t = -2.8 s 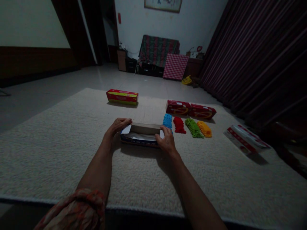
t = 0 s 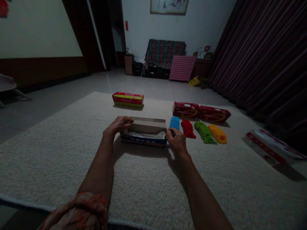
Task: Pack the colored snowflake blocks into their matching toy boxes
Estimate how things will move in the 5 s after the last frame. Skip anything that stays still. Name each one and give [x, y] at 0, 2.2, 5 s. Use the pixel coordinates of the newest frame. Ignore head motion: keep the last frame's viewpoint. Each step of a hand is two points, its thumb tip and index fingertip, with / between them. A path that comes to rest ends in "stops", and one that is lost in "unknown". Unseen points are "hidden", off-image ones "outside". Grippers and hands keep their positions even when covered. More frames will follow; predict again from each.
right hand: [168, 130]/[166, 132] [179, 142]/[178, 144] [177, 130]/[176, 130]

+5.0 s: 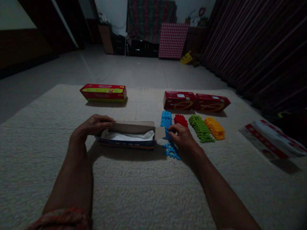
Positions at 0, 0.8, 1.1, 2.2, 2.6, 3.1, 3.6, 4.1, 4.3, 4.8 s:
open dark blue cardboard box: hidden [128, 134] [131, 134] [133, 137] stops
solid blue snowflake block: [169, 134] [167, 136] [173, 122] [119, 136] [119, 137] [119, 139] [117, 137] stops
right hand: [170, 133]/[168, 133] [171, 133]/[168, 133] [177, 120]/[176, 118] [127, 132]/[123, 135] [129, 133]/[127, 141] [130, 136]/[125, 142] [128, 134]/[125, 140] [127, 134]/[125, 140] [125, 133]/[123, 139] [125, 135]/[126, 143]

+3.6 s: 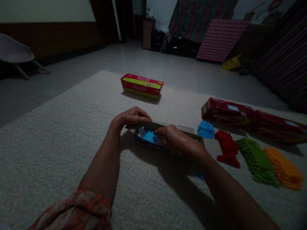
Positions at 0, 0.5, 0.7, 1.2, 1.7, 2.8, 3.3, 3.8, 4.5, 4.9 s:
open dark blue cardboard box: [166, 142] [167, 142] [168, 143] [168, 142] [168, 139] [166, 140] [166, 140] [166, 142] [161, 139] [161, 138]
left hand: [149, 123]/[151, 123] [148, 121]/[150, 122] [148, 121]/[149, 122] [148, 121]/[150, 122] [145, 115]/[145, 115] [145, 114]/[148, 114] [144, 113]/[146, 113] [146, 119]/[149, 117] [145, 120]/[147, 119] [145, 119]/[147, 119]
right hand: [163, 138]/[157, 143] [162, 137]/[158, 143] [160, 135]/[156, 141] [160, 138]/[159, 147] [161, 140]/[159, 147] [196, 130]/[190, 131] [191, 136]/[185, 137] [191, 135]/[185, 138] [221, 130]/[214, 130] [216, 146]/[211, 142]

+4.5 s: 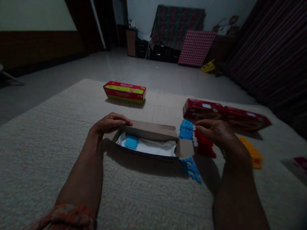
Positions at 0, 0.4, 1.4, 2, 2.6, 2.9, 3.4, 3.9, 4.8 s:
hollow blue snowflake block: hidden hidden [196, 143] [145, 142] [144, 146] stops
right hand: [196, 126]/[192, 127] [196, 142]/[191, 138] [201, 138]/[199, 138] [150, 135]/[149, 136] [150, 141]/[149, 144] [150, 142]/[150, 143] [148, 141]/[148, 144] [189, 123]/[187, 125] [195, 144]/[189, 141]

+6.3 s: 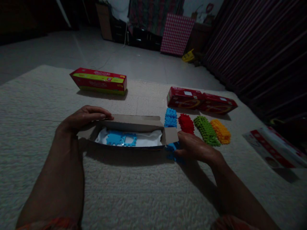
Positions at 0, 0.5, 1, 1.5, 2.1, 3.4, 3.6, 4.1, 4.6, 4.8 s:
solid blue snowflake block: [176, 146] [181, 121] [148, 136] [145, 141] [143, 141] hidden hidden [145, 142] stops
right hand: [177, 150]/[176, 145] [179, 130]/[179, 121] [147, 145]/[144, 136] [147, 140]/[146, 145] [141, 147]/[153, 154] [126, 149]/[133, 156] [130, 141]/[135, 149] [180, 125]/[177, 124] [174, 126]/[172, 125] [177, 122]/[175, 122]

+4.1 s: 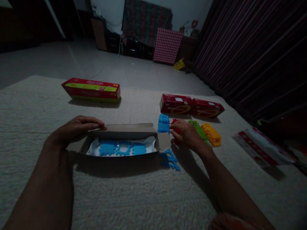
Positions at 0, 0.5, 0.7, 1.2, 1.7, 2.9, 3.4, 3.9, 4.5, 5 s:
hollow blue snowflake block: hidden [166, 129] [169, 128] [149, 131] [110, 145] [101, 148] [102, 148] [106, 148] stops
right hand: [172, 130]/[169, 129] [167, 131]/[165, 131] [169, 128]/[168, 127] [151, 127]/[151, 127] [114, 138]/[117, 140] [110, 145]/[110, 150] [108, 144]/[110, 149] [156, 116]/[152, 117] [169, 130]/[165, 129] [168, 128]/[166, 127]

